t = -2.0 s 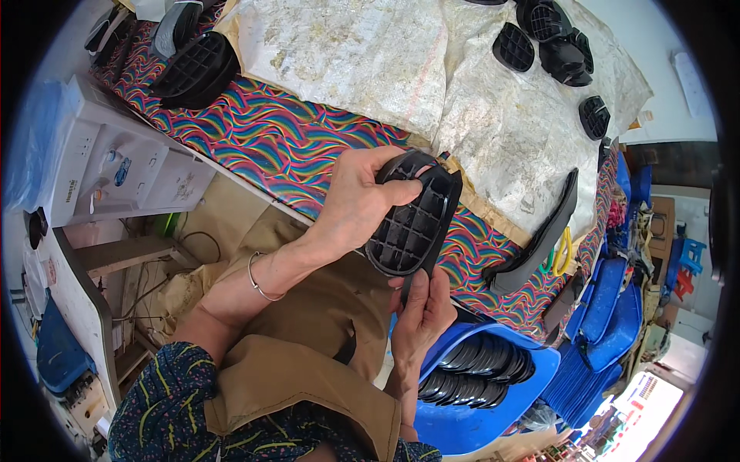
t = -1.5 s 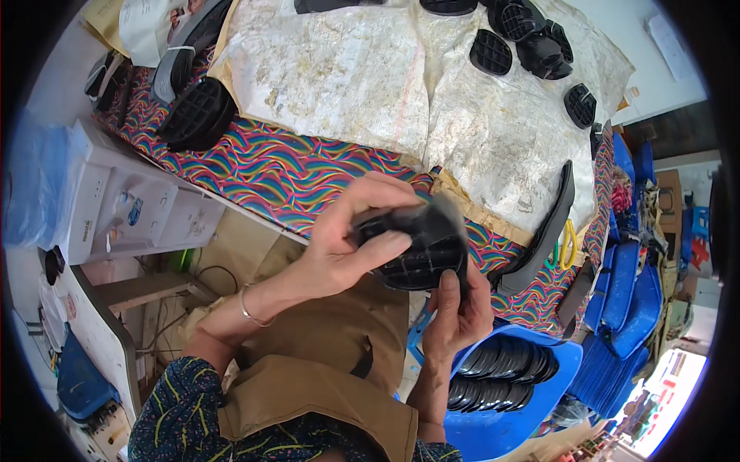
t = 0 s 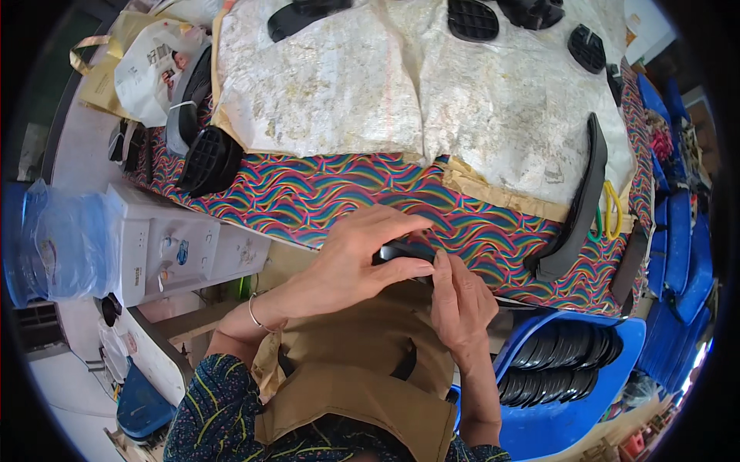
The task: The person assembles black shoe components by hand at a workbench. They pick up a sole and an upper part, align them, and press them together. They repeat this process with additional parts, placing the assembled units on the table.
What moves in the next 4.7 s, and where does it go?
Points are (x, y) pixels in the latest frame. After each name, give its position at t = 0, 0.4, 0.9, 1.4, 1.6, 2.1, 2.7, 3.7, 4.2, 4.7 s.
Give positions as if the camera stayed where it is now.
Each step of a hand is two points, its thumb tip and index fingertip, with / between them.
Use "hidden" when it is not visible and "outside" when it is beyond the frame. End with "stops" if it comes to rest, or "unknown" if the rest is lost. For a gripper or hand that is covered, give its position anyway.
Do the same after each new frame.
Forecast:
black gridded shoe sole piece: (402, 253) (392, 266) (393, 265) (397, 261) (399, 257) (404, 259) (420, 254) (357, 317) (367, 309) (390, 293)
black leather wrapping strip: (421, 254) (435, 296) (424, 301) (437, 285) (437, 282) (434, 279) (454, 263) (416, 288) (407, 276) (417, 241)
left hand: (410, 270)/(424, 227) (402, 286)/(412, 247) (397, 303)/(394, 251) (389, 301)/(396, 238) (388, 301)/(398, 229) (390, 282)/(412, 228) (387, 260)/(431, 265) (364, 302)/(354, 261) (370, 288)/(354, 242) (397, 269)/(384, 218)
right hand: (441, 277)/(441, 253) (456, 299)/(446, 286) (444, 318)/(458, 306) (436, 292)/(446, 279) (434, 290)/(441, 276) (434, 278)/(436, 273) (438, 258)/(437, 260) (466, 301)/(474, 284) (440, 307)/(449, 293) (440, 290)/(443, 282)

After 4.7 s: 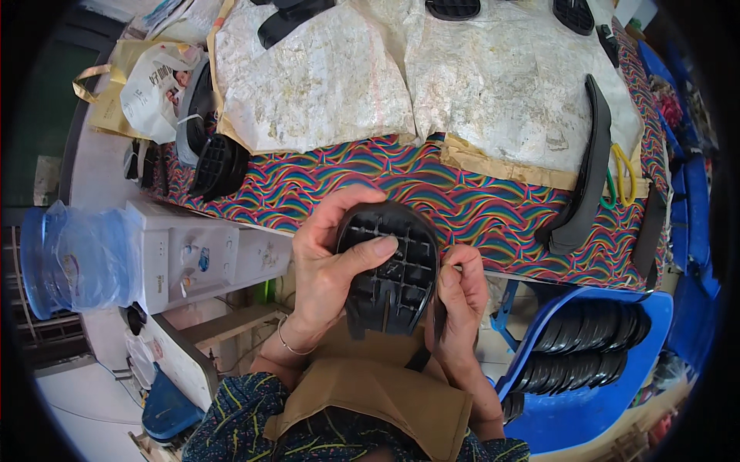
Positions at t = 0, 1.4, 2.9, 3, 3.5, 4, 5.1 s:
black gridded shoe sole piece: (388, 271) (445, 224) (437, 268) (435, 268) (432, 281) (432, 281) (424, 286)
black leather wrapping strip: (414, 217) (448, 167) (446, 212) (445, 218) (435, 234) (437, 230) (435, 236)
left hand: (394, 246)/(377, 196) (433, 202)/(428, 160) (432, 239)/(419, 198) (435, 245)/(424, 208) (441, 259)/(442, 224) (449, 272)/(456, 210) (444, 282)/(456, 207)
right hand: (445, 267)/(449, 260) (457, 283)/(463, 250) (479, 258)/(480, 226) (475, 256)/(480, 232) (473, 253)/(475, 232) (462, 254)/(465, 235) (457, 253)/(454, 230)

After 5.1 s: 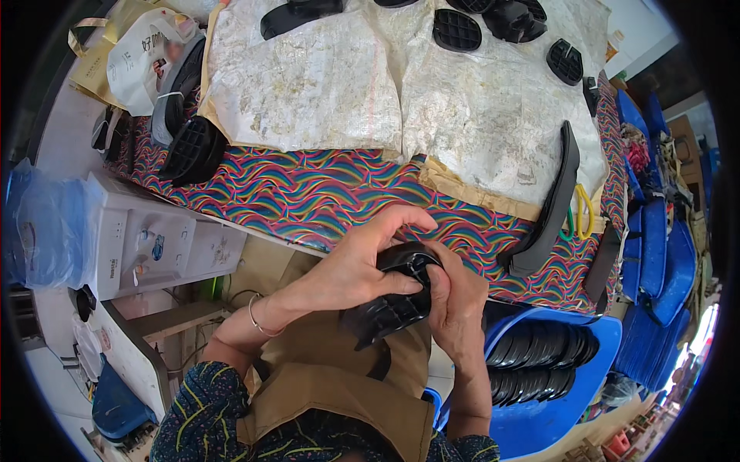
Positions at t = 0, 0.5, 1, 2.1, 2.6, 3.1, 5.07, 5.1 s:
black gridded shoe sole piece: (395, 296) (396, 307) (400, 294) (419, 268) (419, 243) (393, 234) (451, 228) (450, 229)
black leather wrapping strip: (409, 249) (413, 254) (412, 243) (434, 230) (421, 233) (398, 229) (419, 226) (418, 226)
left hand: (416, 294)/(431, 225) (416, 270)/(434, 231) (409, 261)/(423, 224) (391, 250)/(402, 226) (372, 238)/(387, 202) (370, 239)/(383, 181) (387, 199)/(392, 163) (398, 210)/(404, 175)
right hand: (428, 267)/(427, 246) (424, 267)/(421, 247) (434, 255)/(430, 239) (465, 249)/(465, 230) (454, 254)/(458, 230) (400, 254)/(410, 222) (484, 224)/(473, 206) (487, 227)/(474, 208)

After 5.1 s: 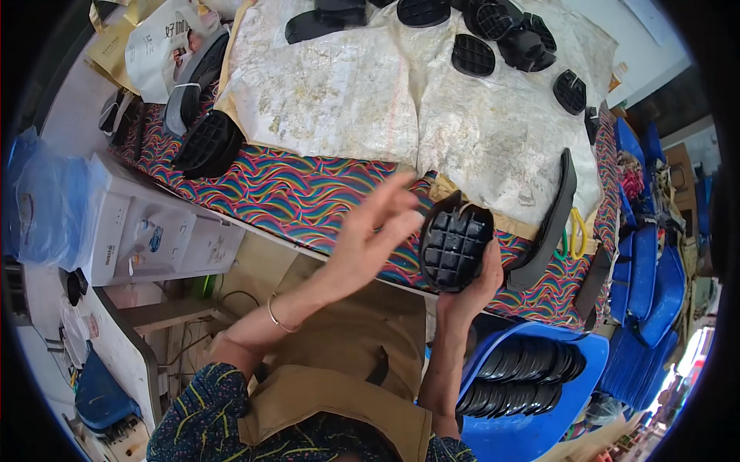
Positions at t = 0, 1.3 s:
black gridded shoe sole piece: (456, 244) (437, 239)
black leather wrapping strip: (425, 239) (440, 238)
left hand: (413, 222)/(420, 190) (421, 240)/(455, 223)
right hand: (490, 244)/(478, 226) (449, 267)/(466, 235)

